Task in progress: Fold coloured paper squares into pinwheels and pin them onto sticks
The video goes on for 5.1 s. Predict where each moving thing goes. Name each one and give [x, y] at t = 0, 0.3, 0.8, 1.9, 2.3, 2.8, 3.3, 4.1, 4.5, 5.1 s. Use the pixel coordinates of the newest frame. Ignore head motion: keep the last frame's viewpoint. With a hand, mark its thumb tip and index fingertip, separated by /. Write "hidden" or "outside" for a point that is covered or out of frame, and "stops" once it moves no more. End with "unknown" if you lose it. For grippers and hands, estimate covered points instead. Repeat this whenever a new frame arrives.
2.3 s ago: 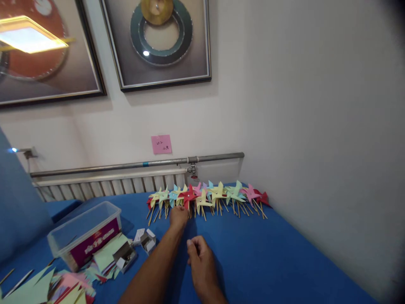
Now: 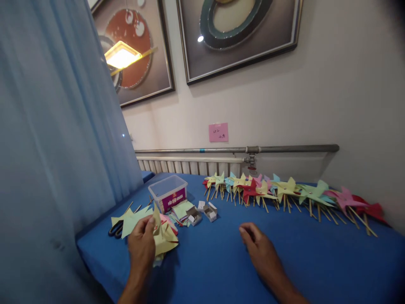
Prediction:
pale yellow pinwheel paper: [156, 220] [230, 216] [240, 228] [244, 232] [244, 230] [245, 230] [243, 231] [248, 232] stops
left hand: [154, 218]/[156, 218] [226, 213]/[226, 219] [233, 215]/[229, 219] [238, 218]/[234, 221] [239, 217]/[232, 219] [237, 222]/[239, 223] [240, 218]/[234, 218] [235, 223]/[246, 226] [236, 225]/[247, 226] [244, 224]/[242, 228]
right hand: [239, 227]/[238, 232] [246, 221]/[232, 220] [249, 220]/[241, 217] [247, 221]/[239, 221] [248, 221]/[239, 219] [247, 222]/[240, 222] [248, 222]/[238, 220] [248, 220]/[242, 226] [246, 224]/[243, 224] [246, 226]/[243, 225]

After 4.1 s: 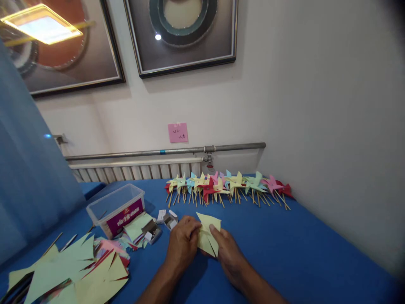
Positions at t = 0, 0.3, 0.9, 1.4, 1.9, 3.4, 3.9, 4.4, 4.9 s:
pale yellow pinwheel paper: [208, 234] [209, 234] [208, 232] [207, 233] [195, 229] [204, 232] [197, 229] [196, 229] [198, 222]
left hand: [195, 229]/[205, 228] [196, 230]/[206, 228] [203, 227]/[202, 231] [205, 229]/[201, 234] [193, 221]/[187, 226] [206, 227]/[199, 234] [199, 223]/[194, 228] [197, 221]/[193, 225] [201, 224]/[195, 229]
right hand: [206, 222]/[202, 229] [205, 227]/[202, 226] [205, 228]/[203, 227] [202, 231]/[199, 229] [205, 233]/[202, 213] [207, 228]/[210, 227] [202, 237]/[199, 218] [203, 241]/[202, 218] [204, 231]/[200, 234]

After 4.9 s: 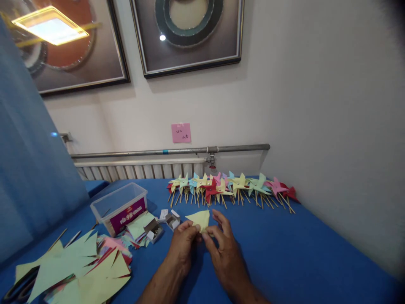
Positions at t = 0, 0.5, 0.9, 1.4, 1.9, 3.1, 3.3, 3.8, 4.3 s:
pale yellow pinwheel paper: [200, 223] [204, 224] [205, 229] [207, 233] [209, 234] [208, 237] stops
left hand: [203, 225]/[198, 229] [206, 226]/[201, 232] [205, 229]/[199, 234] [207, 230]/[201, 236] [209, 234]/[203, 240] [207, 237]/[204, 241] [205, 238]/[201, 240] stops
right hand: [206, 232]/[203, 235] [207, 226]/[213, 217] [211, 223]/[202, 227] [208, 225]/[207, 227] [211, 227]/[213, 229] [214, 230]/[211, 224] [212, 225]/[207, 228] [211, 226]/[204, 227] [212, 229]/[217, 235]

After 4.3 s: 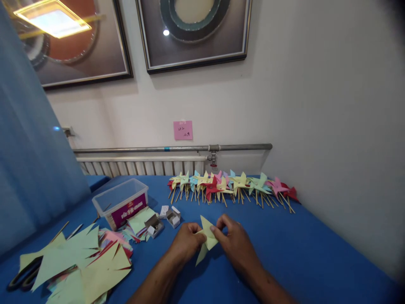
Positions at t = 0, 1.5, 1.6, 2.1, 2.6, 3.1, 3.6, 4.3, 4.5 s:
pale yellow pinwheel paper: [207, 236] [208, 238] [208, 238] [208, 239] [208, 239] [198, 225] [201, 221] [205, 227] [207, 228]
left hand: [205, 237]/[201, 239] [208, 238]/[204, 239] [208, 238]/[204, 239] [211, 231]/[205, 238] [209, 238]/[203, 239] [198, 220]/[194, 219] [202, 223]/[196, 225] [206, 230]/[203, 230] [208, 231]/[203, 231]
right hand: [212, 225]/[217, 231] [210, 232]/[206, 227] [209, 232]/[205, 227] [209, 231]/[204, 224] [209, 228]/[205, 220] [209, 237]/[202, 224] [207, 231]/[204, 235] [205, 228]/[204, 225] [205, 229]/[204, 226]

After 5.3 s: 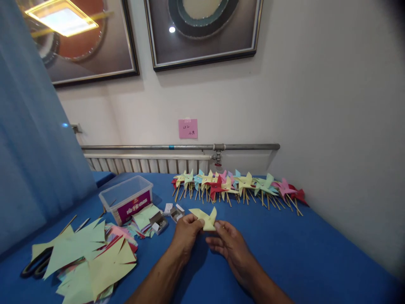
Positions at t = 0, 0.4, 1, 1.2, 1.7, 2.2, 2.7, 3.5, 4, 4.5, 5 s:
pale yellow pinwheel paper: [206, 221] [210, 223] [214, 225] [209, 222] [208, 222] [208, 225] [209, 228] stops
left hand: [206, 219]/[201, 227] [210, 220]/[203, 228] [213, 224]/[208, 231] [208, 220]/[203, 226] stops
right hand: [213, 220]/[210, 224] [211, 225]/[210, 228] [206, 227]/[210, 226] [209, 227]/[215, 214] [214, 221]/[213, 224] [215, 219]/[210, 221] [216, 217]/[217, 228] [216, 220]/[216, 223] [215, 220]/[215, 220] [211, 226]/[213, 226] [216, 219]/[212, 217]

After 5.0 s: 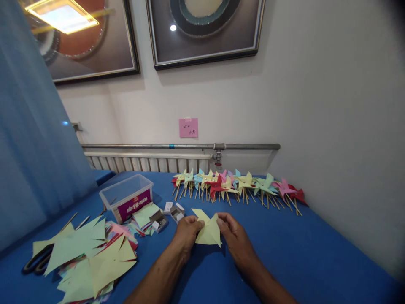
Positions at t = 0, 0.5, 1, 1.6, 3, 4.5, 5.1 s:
left hand: [208, 220]/[202, 226] [207, 219]/[201, 225] [211, 223]/[205, 229] [213, 223]/[208, 231] [212, 225]/[206, 230] [210, 222]/[206, 228] [210, 229]/[210, 223]
right hand: [216, 218]/[212, 216] [213, 228]/[210, 231] [211, 227]/[214, 232] [213, 228]/[215, 233] [212, 227]/[212, 218] [212, 227]/[213, 225] [213, 221]/[217, 223]

